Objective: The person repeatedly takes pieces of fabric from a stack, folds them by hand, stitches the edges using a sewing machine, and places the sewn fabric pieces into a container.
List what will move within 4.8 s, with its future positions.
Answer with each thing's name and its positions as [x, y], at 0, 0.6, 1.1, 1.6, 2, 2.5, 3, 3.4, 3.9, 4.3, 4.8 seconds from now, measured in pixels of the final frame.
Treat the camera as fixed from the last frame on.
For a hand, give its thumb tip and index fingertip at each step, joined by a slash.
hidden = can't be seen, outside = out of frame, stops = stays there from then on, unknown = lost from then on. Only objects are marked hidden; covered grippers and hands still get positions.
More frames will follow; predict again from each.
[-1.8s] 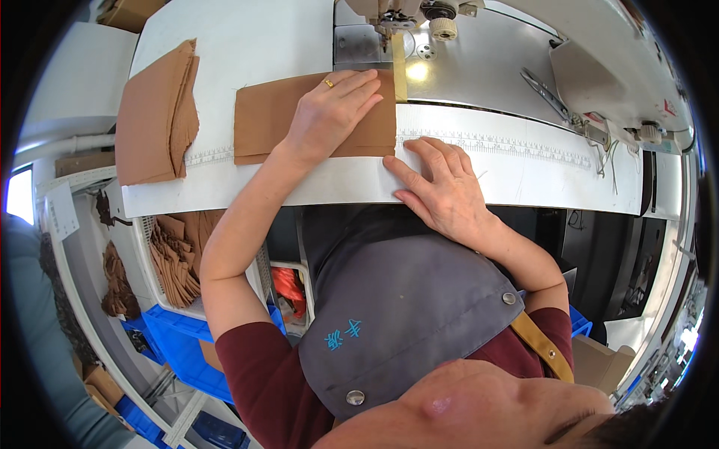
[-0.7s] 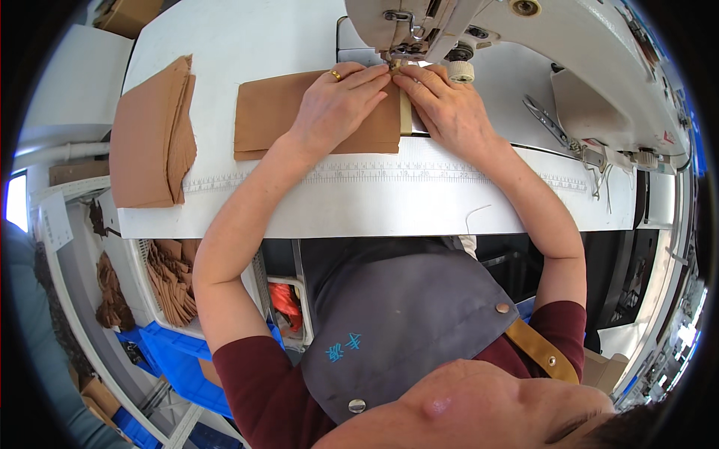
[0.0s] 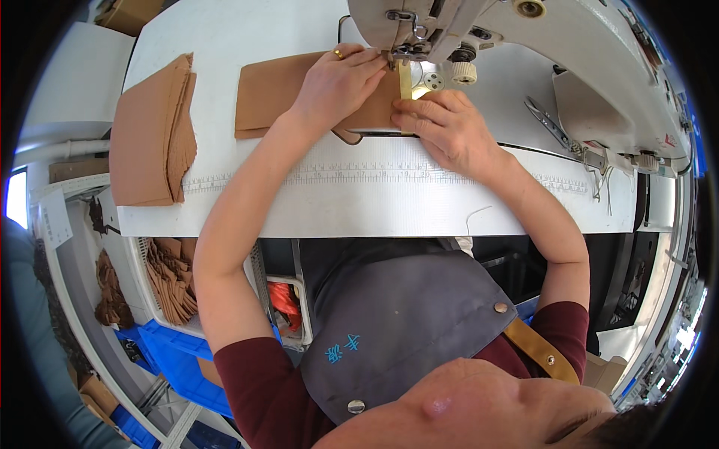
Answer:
brown fabric piece: [318, 93] [318, 61] [319, 60] [279, 34] [139, 285] [199, 269] hidden hidden hidden hidden hidden
brown fabric piece: [151, 135] [151, 135] [151, 135] [151, 135] [151, 135] [151, 135] [164, 133] [277, 160] [312, 168] [321, 131] [322, 131]
left hand: [380, 73]/[381, 59] [376, 44]/[376, 38] [376, 46]/[378, 41] outside [109, 285]/[119, 273] [211, 232]/[201, 227] [147, 126]/[150, 124] [358, 190]/[334, 151] [327, 213]/[327, 201] [356, 99]/[342, 96] [351, 97]/[337, 97]
right hand: [419, 129]/[401, 117] [421, 96]/[402, 78] [421, 100]/[404, 84] [424, 99]/[416, 91] [434, 90]/[422, 78] [440, 83]/[429, 70] [441, 89]/[433, 77] [412, 170]/[396, 159] [405, 161]/[392, 132] [422, 156]/[401, 137] [420, 157]/[403, 137]

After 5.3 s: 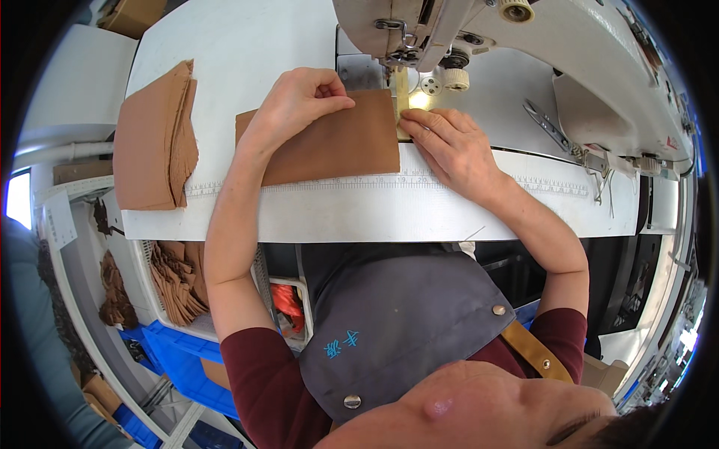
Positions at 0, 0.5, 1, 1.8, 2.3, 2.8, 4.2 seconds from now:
brown fabric piece: [320, 138] [317, 135] [317, 103] [314, 85] [313, 53] [307, 69] [319, 138]
left hand: [350, 102]/[335, 102] [373, 118]/[378, 99] [374, 89]/[384, 73] [370, 101]/[373, 70] [369, 62]/[367, 45] [315, 66]/[323, 47] [380, 130]/[386, 111]
right hand: [423, 141]/[405, 120] [421, 137]/[396, 115] [422, 109]/[399, 88] [422, 126]/[402, 115] [424, 93]/[402, 75] [429, 81]/[415, 68] [432, 154]/[411, 130]

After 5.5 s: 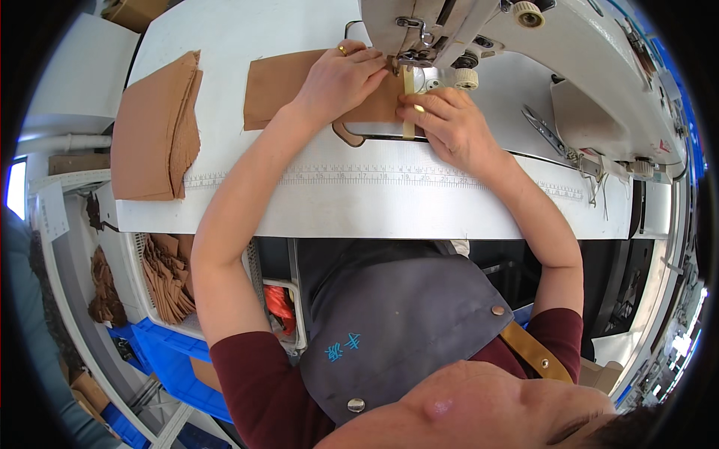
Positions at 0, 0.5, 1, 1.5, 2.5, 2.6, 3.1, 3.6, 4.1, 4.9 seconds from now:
brown fabric piece: [324, 88] [325, 63] [322, 61] [322, 61] [133, 263] [175, 268] [174, 266] hidden hidden hidden
brown fabric piece: [154, 130] [154, 130] [154, 130] [154, 130] [154, 130] [154, 130] [154, 130] [165, 127] [315, 163] [322, 133]
left hand: [380, 72]/[381, 61] [377, 48]/[379, 44] [378, 45]/[379, 41] [380, 50]/[382, 43] [101, 236]/[104, 217] [152, 262]/[153, 259] [148, 226]/[149, 226] [144, 129]/[150, 131] [400, 244]/[382, 175] [364, 104]/[349, 102]
right hand: [423, 124]/[404, 112] [425, 104]/[402, 84] [425, 103]/[406, 83] [427, 104]/[409, 85] [445, 86]/[434, 78] [445, 82]/[435, 74] [449, 82]/[440, 73] [450, 87]/[442, 77] [413, 185]/[403, 171] [418, 161]/[404, 145]

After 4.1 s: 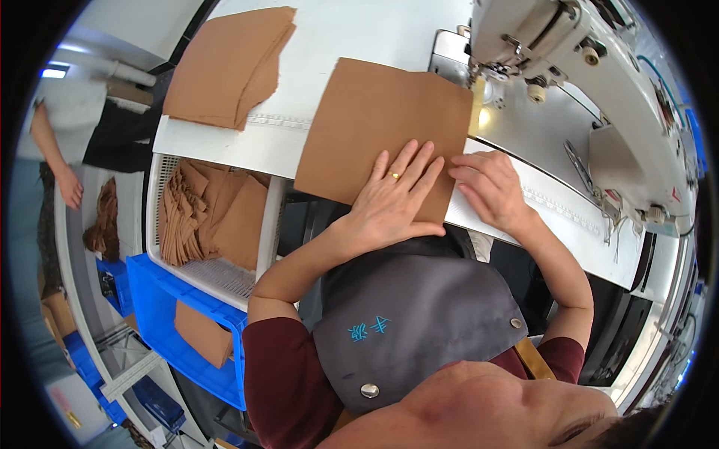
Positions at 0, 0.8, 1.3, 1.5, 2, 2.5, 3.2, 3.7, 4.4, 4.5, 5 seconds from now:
brown fabric piece: [382, 137] [393, 114] [394, 116] [395, 117] [394, 117] [396, 100] [399, 87] [401, 76] [405, 48] [407, 48] [408, 168]
left hand: [436, 233]/[439, 164] [436, 101]/[422, 95] [432, 100]/[413, 96] [431, 100]/[412, 95] [432, 99]/[411, 93] [447, 109]/[456, 94] [450, 95]/[461, 81] [451, 89]/[461, 74] [441, 56]/[442, 44] [442, 54]/[443, 42] [391, 180]/[401, 159]
right hand: [463, 181]/[459, 164] [470, 163]/[463, 145] [468, 165]/[462, 145] [469, 166]/[462, 145] [474, 153]/[465, 127] [478, 138]/[465, 113] [482, 124]/[469, 97] [478, 140]/[461, 120] [486, 109]/[478, 89] [486, 109]/[479, 90] [491, 106]/[486, 94]

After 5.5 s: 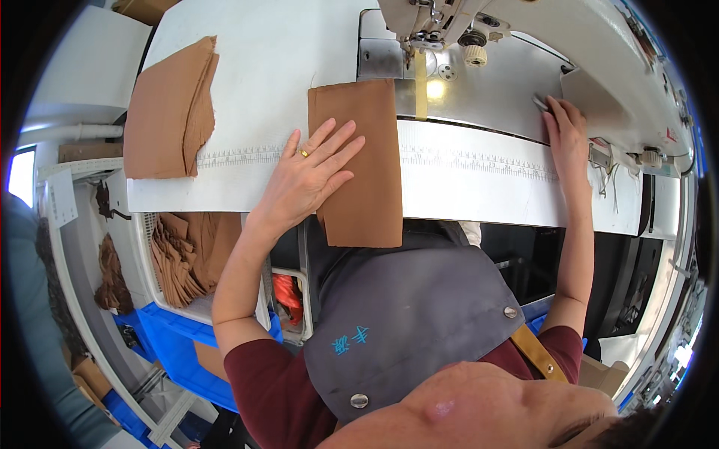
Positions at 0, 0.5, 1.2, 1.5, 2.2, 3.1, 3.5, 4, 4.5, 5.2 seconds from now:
brown fabric piece: [357, 161] [347, 153] [333, 142] [331, 144] [331, 143] [339, 104] [338, 96] [338, 79] [339, 49] [338, 47]
metal thread snips: [546, 109] [417, 81] [553, 111] stops
right hand: [545, 111]/[548, 95] [417, 87]/[424, 71] [483, 175]/[477, 155] [421, 216]/[403, 198] [412, 221]/[398, 200] [426, 92]/[415, 68] [429, 87]/[418, 64] [435, 119]/[412, 106] [435, 91]/[419, 74] [435, 85]/[417, 67]

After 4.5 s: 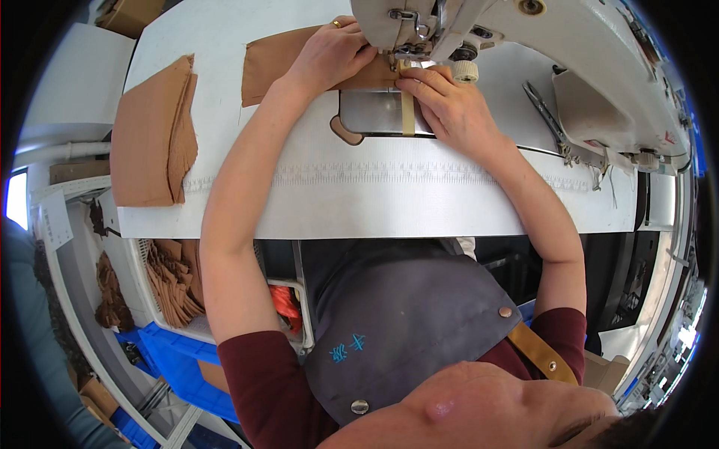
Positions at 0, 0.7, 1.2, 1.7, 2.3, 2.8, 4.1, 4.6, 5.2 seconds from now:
brown fabric piece: [320, 62] [319, 59] [323, 57] [168, 136] [222, 259] [197, 307] hidden hidden hidden
brown fabric piece: [151, 135] [151, 135] [151, 135] [151, 135] [151, 135] [151, 135] [190, 129] [320, 162] [317, 128]
left hand: [374, 48]/[374, 41] [374, 46]/[375, 42] [366, 30]/[358, 26] [112, 176]/[120, 142] [221, 230]/[220, 231] [175, 303]/[175, 300] [245, 145]/[244, 133] [356, 240]/[356, 213] [359, 102]/[346, 99]
right hand: [422, 100]/[405, 83] [423, 94]/[403, 77] [424, 95]/[413, 80] [438, 85]/[426, 73] [444, 75]/[432, 61] [442, 71]/[430, 57] [442, 83]/[436, 70] [413, 156]/[406, 136] [406, 157]/[399, 140]

